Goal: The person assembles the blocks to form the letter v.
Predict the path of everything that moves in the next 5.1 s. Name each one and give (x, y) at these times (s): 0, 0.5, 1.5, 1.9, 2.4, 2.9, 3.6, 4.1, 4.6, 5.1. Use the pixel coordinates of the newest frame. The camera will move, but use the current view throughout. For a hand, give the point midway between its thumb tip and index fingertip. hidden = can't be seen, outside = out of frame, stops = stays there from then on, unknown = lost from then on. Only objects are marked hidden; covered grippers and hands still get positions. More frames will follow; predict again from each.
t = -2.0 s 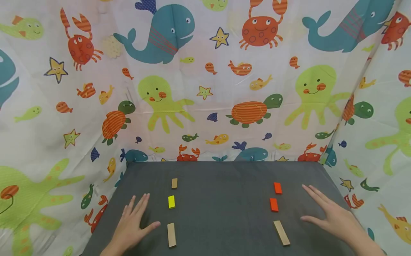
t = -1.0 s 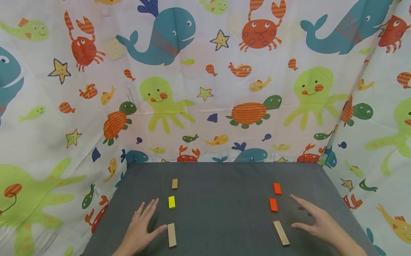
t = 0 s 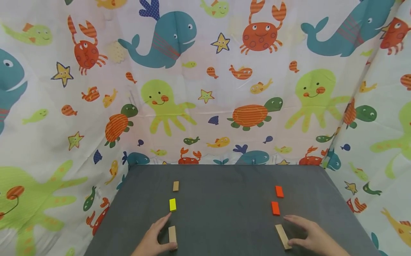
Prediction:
long plain wooden block: (173, 238) (173, 238) (173, 238) (175, 237) (184, 230) (190, 226) (204, 221) (210, 221) (215, 221) (216, 221)
left hand: (176, 223) (178, 233) (178, 237) (180, 235) (188, 228) (193, 225) (208, 220) (214, 221) (219, 220) (219, 220)
right hand: (285, 228) (285, 236) (281, 236) stops

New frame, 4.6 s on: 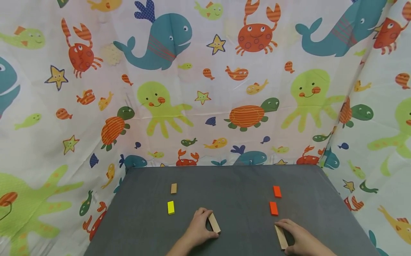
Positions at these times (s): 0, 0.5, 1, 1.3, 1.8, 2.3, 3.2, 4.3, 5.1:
long plain wooden block: (281, 237) (281, 234) (270, 225) (264, 223) (255, 220) (246, 217) (234, 219) (226, 221) (225, 220)
right hand: (279, 237) (278, 235) (268, 225) (263, 223) (253, 220) (245, 217) (233, 219) (226, 221) (225, 221)

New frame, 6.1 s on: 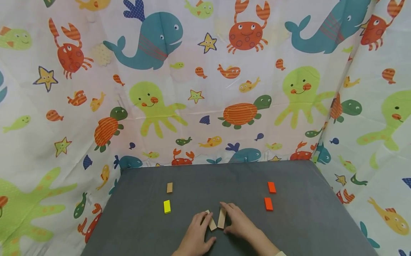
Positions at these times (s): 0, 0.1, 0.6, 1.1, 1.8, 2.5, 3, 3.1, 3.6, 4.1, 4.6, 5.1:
left hand: (217, 224) (216, 224) (217, 224) (225, 230) stops
right hand: (223, 216) (223, 216) (222, 216) (227, 212) (243, 201) (261, 200) (266, 202) (266, 202) (267, 203) (268, 203) (267, 203) (263, 201)

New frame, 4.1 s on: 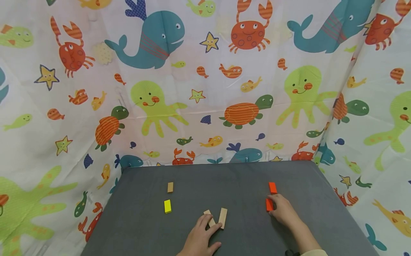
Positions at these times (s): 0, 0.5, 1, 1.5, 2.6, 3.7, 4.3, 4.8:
short red block: (270, 205) (269, 204) (265, 202) (262, 200) (251, 199) (241, 199) (234, 199) (230, 199)
right hand: (269, 204) (268, 203) (264, 201) (261, 201) (250, 198) (240, 199) (234, 199) (230, 199)

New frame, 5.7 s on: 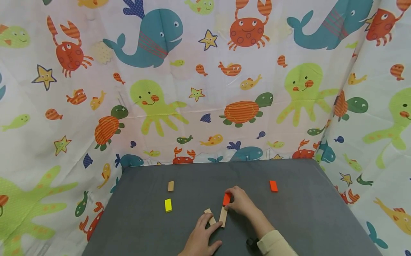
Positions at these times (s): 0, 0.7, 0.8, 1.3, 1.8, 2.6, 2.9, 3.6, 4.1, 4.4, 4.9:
right hand: (226, 199) (225, 200) (225, 200) (225, 199) (227, 196) (234, 193) (236, 193) (242, 191) (249, 190) (252, 189) (257, 187)

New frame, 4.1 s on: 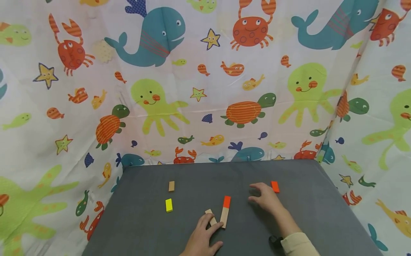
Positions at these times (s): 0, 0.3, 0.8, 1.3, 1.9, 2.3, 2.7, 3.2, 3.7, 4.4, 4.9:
short red block: (275, 186) (275, 186) (275, 186) (275, 186) (275, 186) (275, 186) (275, 187) (275, 187) (273, 184) (266, 182) (260, 183)
right hand: (250, 191) (253, 190) (258, 188) (265, 185) (273, 186) (274, 187) (275, 187) (275, 186) (272, 184) (265, 182) (260, 182)

